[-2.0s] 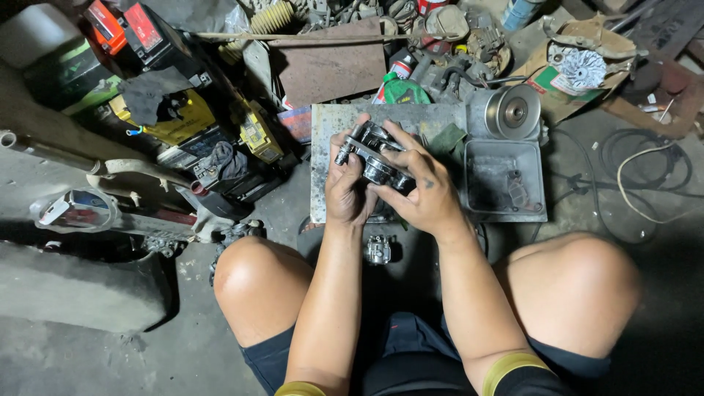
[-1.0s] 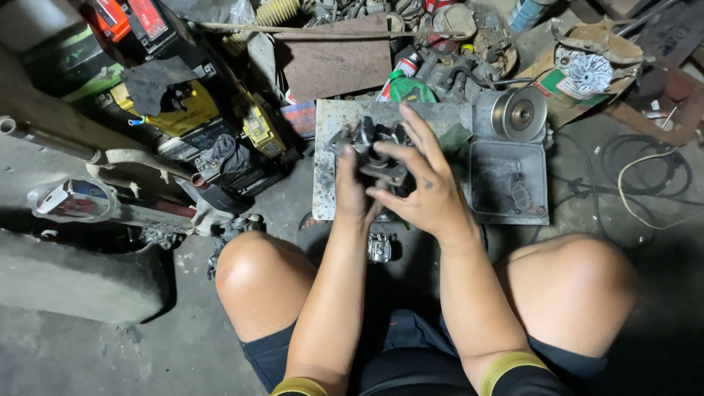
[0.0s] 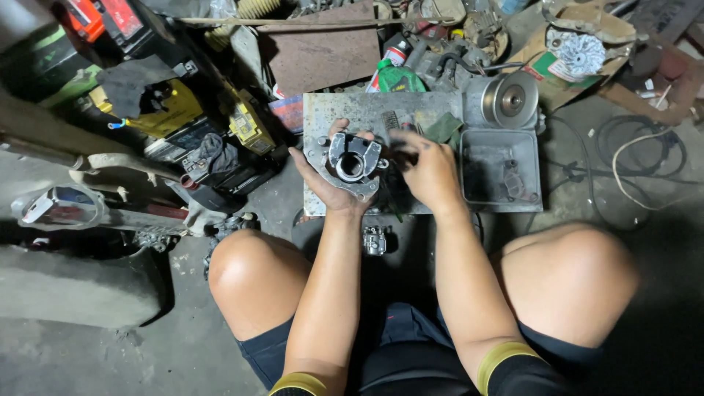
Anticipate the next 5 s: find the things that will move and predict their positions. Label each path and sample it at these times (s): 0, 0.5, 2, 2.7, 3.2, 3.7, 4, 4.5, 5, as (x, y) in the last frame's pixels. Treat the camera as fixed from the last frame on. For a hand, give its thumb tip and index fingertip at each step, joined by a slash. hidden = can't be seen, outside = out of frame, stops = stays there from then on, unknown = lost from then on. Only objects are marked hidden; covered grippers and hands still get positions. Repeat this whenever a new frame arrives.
metal brake caliper with bracket: (349, 162) (359, 159) (382, 155) (378, 154) (372, 157) (358, 158) (351, 157) (343, 159) (345, 154)
gray brake pad: (513, 183) (513, 183) hidden (483, 138) (477, 155) (441, 141) (419, 145) (395, 134) (371, 179)
left hand: (292, 153)/(343, 123) (305, 147)/(358, 117) (329, 137)/(380, 120) (326, 136)/(377, 120) (324, 139)/(374, 123) (306, 144)/(356, 125) (298, 146)/(345, 126) (288, 149)/(338, 127) (296, 145)/(334, 127)
right hand: (394, 157)/(385, 138) (435, 158)/(435, 156) (493, 168)/(500, 177) (484, 147)/(501, 127) (500, 157)/(490, 132) (456, 130)/(445, 134) (428, 123)/(422, 137) (418, 157)/(410, 129) (397, 176)/(390, 162)

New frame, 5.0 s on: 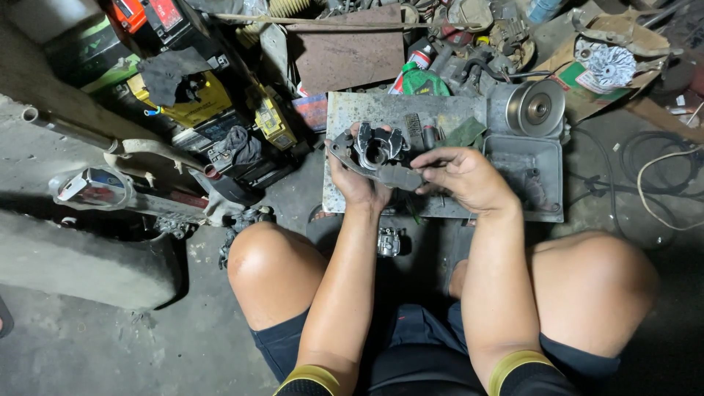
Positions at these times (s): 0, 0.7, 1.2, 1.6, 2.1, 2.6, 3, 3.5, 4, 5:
gray brake pad: (398, 176) (382, 162) stops
right hand: (423, 175)/(417, 161) (407, 167)/(416, 149) (401, 166)/(416, 137) (403, 168)/(415, 140) (404, 167)/(415, 155) (410, 161)/(413, 151) stops

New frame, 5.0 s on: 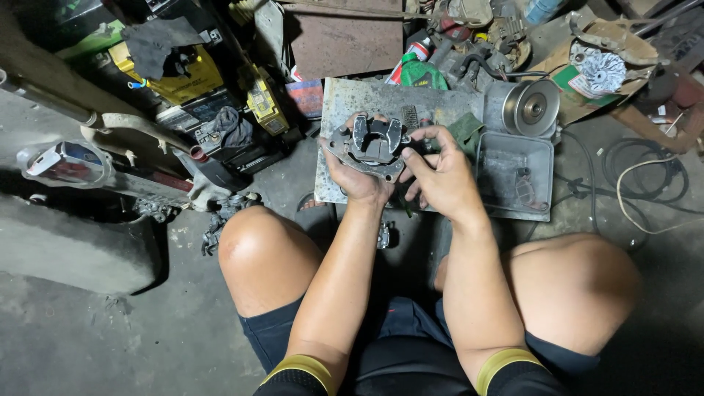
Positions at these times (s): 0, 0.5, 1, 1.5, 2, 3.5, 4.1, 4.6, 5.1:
metal brake caliper with bracket: (372, 143) (373, 142) (378, 143) (381, 143) (393, 138) (398, 142) stops
gray brake pad: (377, 150) (378, 149) (382, 150) (382, 148) (395, 144) (400, 151) stops
left hand: (319, 136)/(360, 114) (316, 140)/(366, 109) (326, 136)/(368, 111) (356, 139)/(366, 121) (371, 129)/(368, 116) (373, 128)/(375, 115) (377, 126)/(382, 117) (376, 127)/(377, 117) (385, 126)/(387, 116)
right hand: (407, 152)/(411, 140) (401, 167)/(414, 138) (408, 158)/(415, 143) (411, 153)/(417, 143) (419, 148)/(423, 144) (421, 156)/(426, 146) (424, 156)/(427, 147) (420, 154)/(422, 141) (421, 150)/(425, 140)

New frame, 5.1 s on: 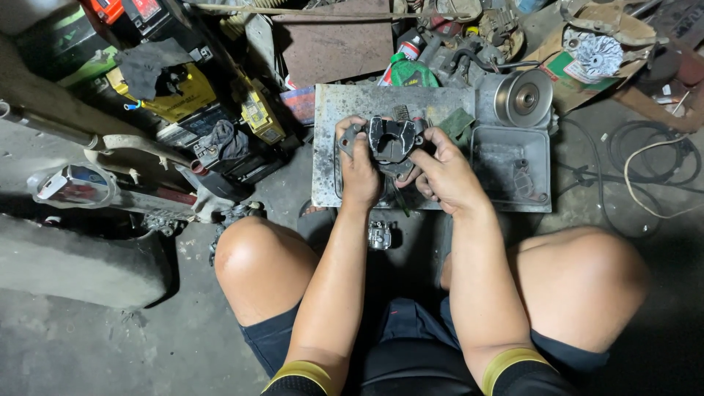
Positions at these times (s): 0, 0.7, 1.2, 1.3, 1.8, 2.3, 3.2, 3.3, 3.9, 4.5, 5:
gray brake pad: (391, 151) (391, 150) (389, 152) (389, 153) (400, 145) stops
left hand: (367, 130)/(369, 120) (366, 132)/(368, 121) (360, 143)/(359, 115) (359, 143)/(355, 117) (376, 136)/(354, 94) (377, 133)/(348, 92) (379, 135)/(370, 109) (376, 136)/(367, 111) (377, 134)/(372, 109) (379, 145)/(372, 109) (379, 141)/(374, 111)
right hand: (409, 150)/(412, 141) (412, 151)/(413, 139) (409, 154)/(413, 143) (410, 154)/(414, 144) (420, 147)/(424, 139) (431, 144)/(432, 137) (428, 147)/(427, 137) (426, 149)/(427, 137) (429, 148)/(433, 133) (430, 141)/(438, 137) (427, 142)/(433, 140)

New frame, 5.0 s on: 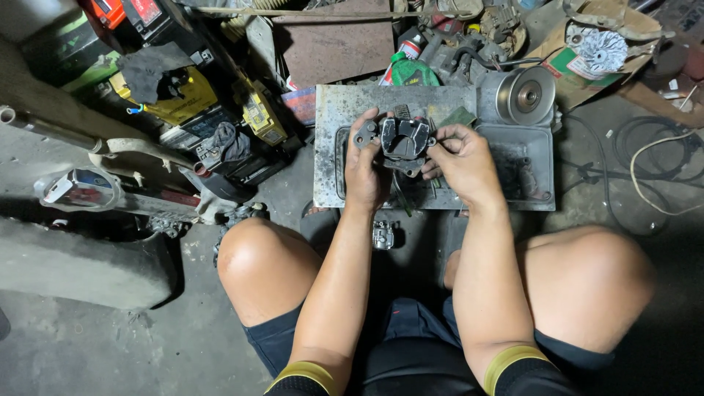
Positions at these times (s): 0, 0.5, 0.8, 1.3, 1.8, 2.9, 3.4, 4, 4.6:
left hand: (380, 141)/(374, 111) (377, 139)/(370, 111) (374, 138)/(367, 111) (373, 138)/(371, 113) stops
right hand: (428, 142)/(434, 140) (422, 142)/(424, 138) stops

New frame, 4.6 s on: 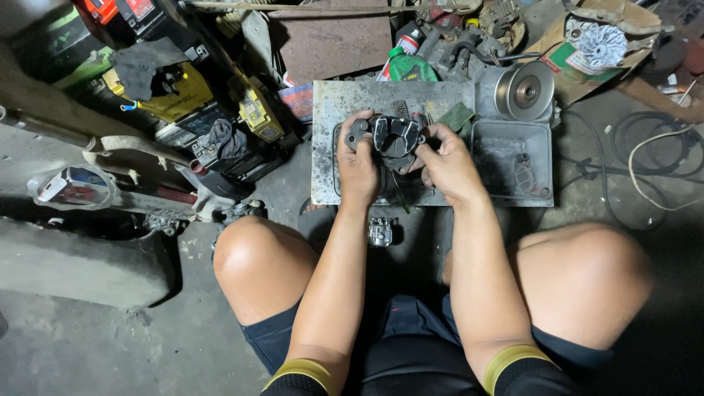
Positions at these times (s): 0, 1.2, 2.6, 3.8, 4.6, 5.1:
metal brake caliper with bracket: (392, 140) (393, 140) (385, 143) (397, 120) (409, 121) (399, 123)
gray brake pad: (394, 147) (395, 148) (387, 148) (400, 125) (410, 125) (399, 127)
left hand: (364, 137)/(364, 114) (370, 137)/(374, 118) (335, 129)/(361, 117) (389, 151)/(374, 108) (403, 121)/(396, 98) (387, 127)/(394, 116)
right hand: (416, 145)/(418, 137) (416, 143)/(417, 140) (413, 143)/(416, 141) (430, 148)/(429, 135) (445, 148)/(445, 133) (437, 161)/(439, 146)

